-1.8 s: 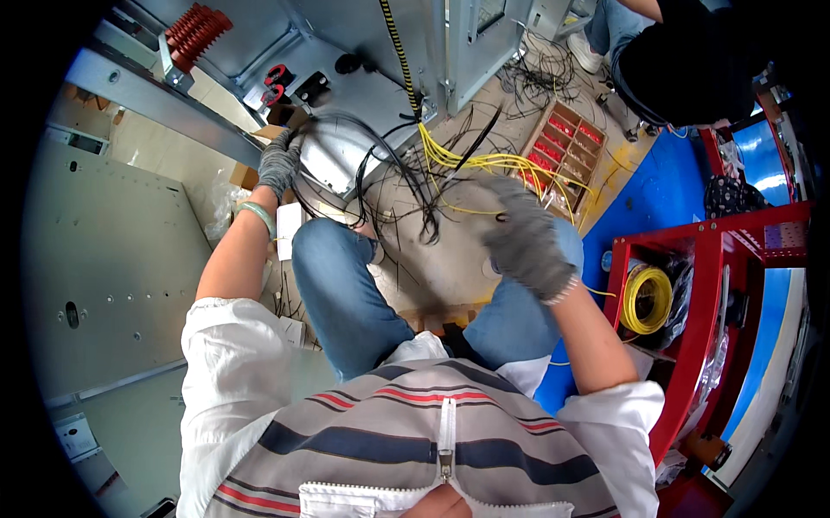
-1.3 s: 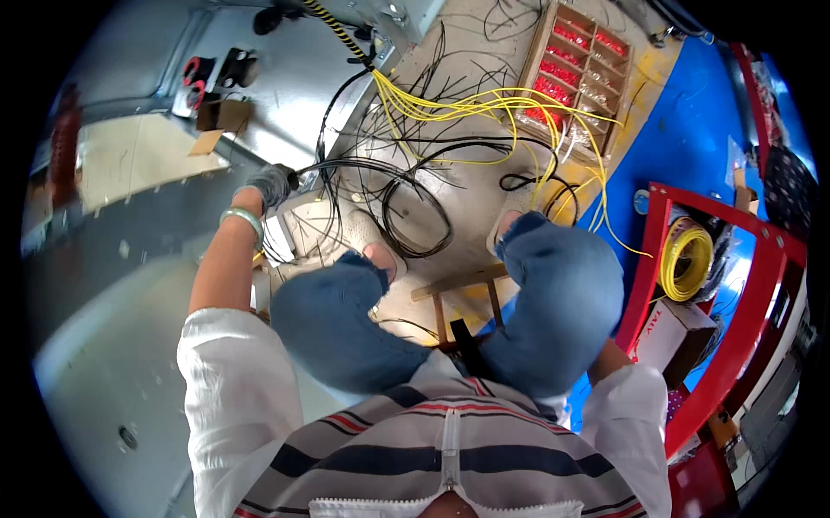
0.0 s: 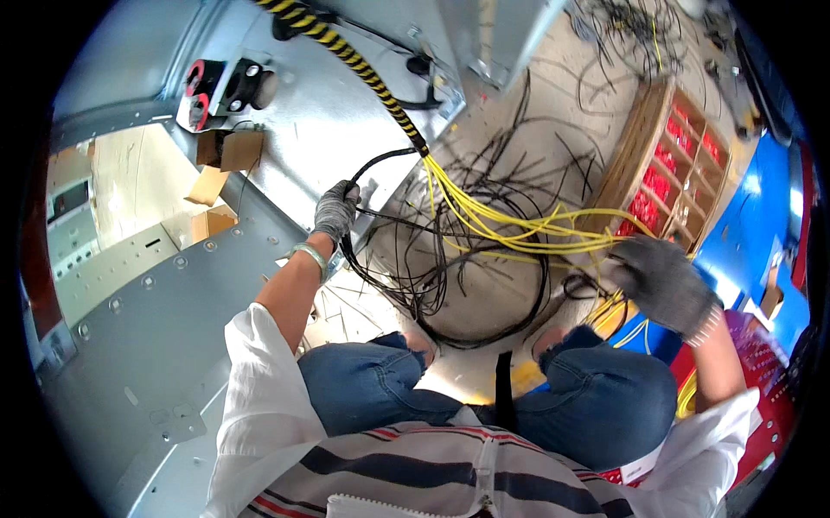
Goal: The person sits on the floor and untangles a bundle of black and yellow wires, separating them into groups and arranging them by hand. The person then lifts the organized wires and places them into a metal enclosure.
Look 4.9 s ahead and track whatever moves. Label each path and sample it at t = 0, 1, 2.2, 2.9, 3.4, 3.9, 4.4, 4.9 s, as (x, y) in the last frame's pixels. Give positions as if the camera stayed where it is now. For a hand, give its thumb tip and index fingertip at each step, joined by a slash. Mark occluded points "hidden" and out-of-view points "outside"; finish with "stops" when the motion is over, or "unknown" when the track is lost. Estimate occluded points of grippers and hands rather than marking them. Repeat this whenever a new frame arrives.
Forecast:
black and yellow wire harness: (425, 154) (424, 57) (365, 24) (372, 34) (377, 63) (387, 46) (400, 61) (408, 44)
left hand: (358, 190)/(357, 189) (346, 30)/(343, 15) unknown
right hand: (609, 275)/(608, 261) (414, 58)/(426, 60) (386, 81)/(418, 56) (394, 135)/(399, 113) unknown

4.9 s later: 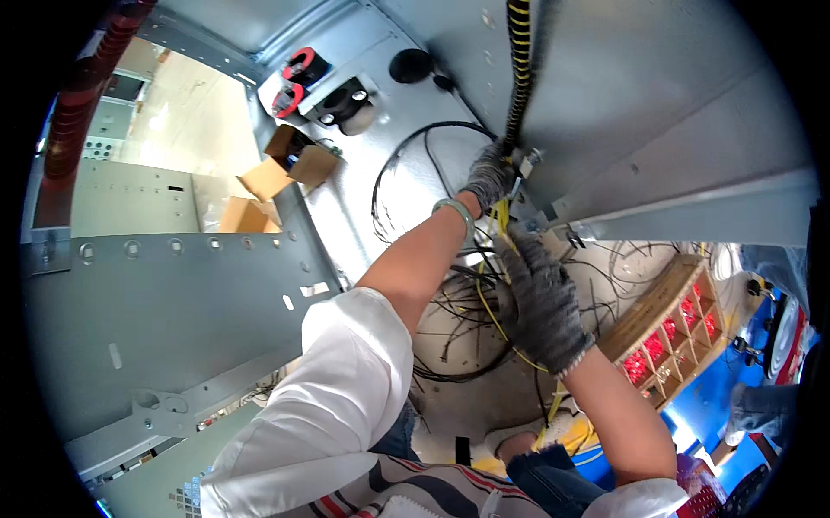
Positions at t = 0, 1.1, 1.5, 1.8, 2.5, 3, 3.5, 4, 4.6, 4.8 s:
black and yellow wire harness: (507, 153) (502, 155) (497, 160) (490, 254) (517, 160) (517, 167) (520, 174) stops
left hand: (513, 165)/(514, 148) (493, 182)/(491, 157) (474, 157)/(474, 127) (466, 158)/(476, 122) (501, 146)/(500, 145) (500, 137)/(496, 148) (515, 159)/(506, 152) (515, 150)/(497, 136) (506, 156)/(499, 153) (508, 152)/(496, 152)
right hand: (516, 287)/(510, 245) (486, 261)/(499, 233) (489, 225)/(500, 201) (492, 209)/(495, 176) (493, 221)/(508, 187) stops

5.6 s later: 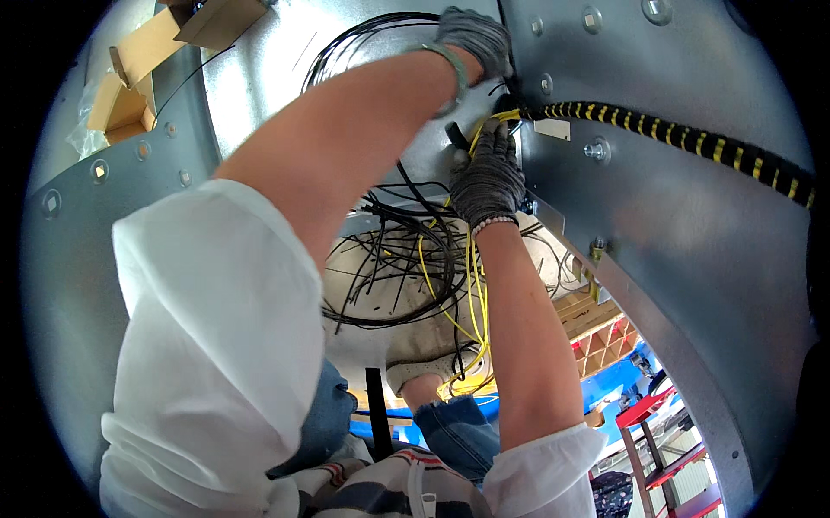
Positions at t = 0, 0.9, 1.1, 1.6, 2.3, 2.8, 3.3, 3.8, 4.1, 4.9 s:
black and yellow wire harness: (523, 114) (512, 106) (517, 106) (517, 108) (521, 100) (527, 97) (493, 70) (491, 107) (466, 152) (436, 233)
left hand: (495, 59)/(491, 48) (425, 25)/(426, 13) (396, 32)/(407, 15) outside (389, 111)/(396, 92) (368, 64)/(375, 31) (411, 14)/(410, 1) (396, 37)/(389, 38) (365, 136)/(329, 141) (315, 255)/(309, 233)
right hand: (467, 151)/(498, 121) (459, 149)/(490, 116) (464, 150)/(494, 117) (464, 146)/(497, 118) (473, 142)/(498, 112) (480, 183)/(499, 149) (450, 303)/(458, 278) (459, 201)/(464, 173) (405, 154)/(384, 155) (336, 200)/(323, 200)

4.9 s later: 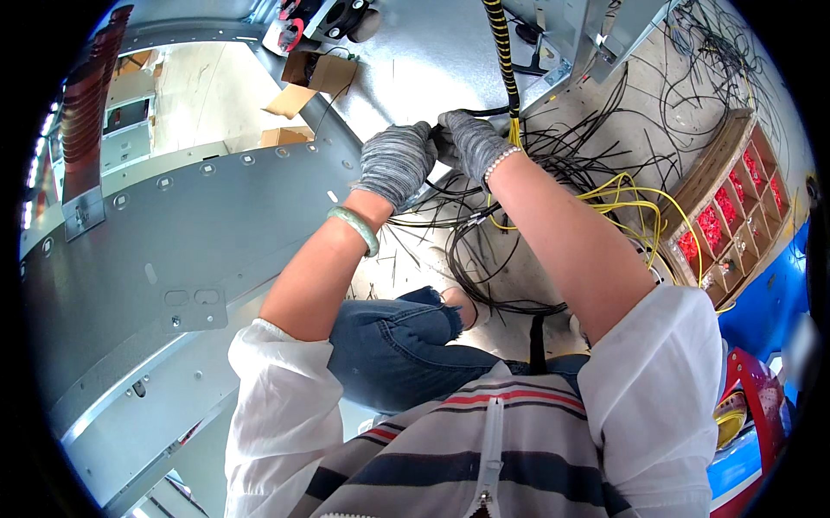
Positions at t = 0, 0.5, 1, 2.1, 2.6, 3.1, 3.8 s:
black and yellow wire harness: (514, 114) (522, 114) (512, 105) (523, 96) (476, 84) (512, 86) (536, 116)
left hand: (429, 144)/(424, 137) (424, 138)/(423, 132) (433, 149)/(427, 155) (454, 125)/(451, 132) (389, 89)/(391, 99) (429, 116)/(423, 114) (453, 157)/(448, 154)
right hand: (437, 118)/(434, 128) (440, 144)/(444, 138) (442, 131)/(437, 141) (462, 157)/(461, 163) (778, 210)/(781, 189) unknown

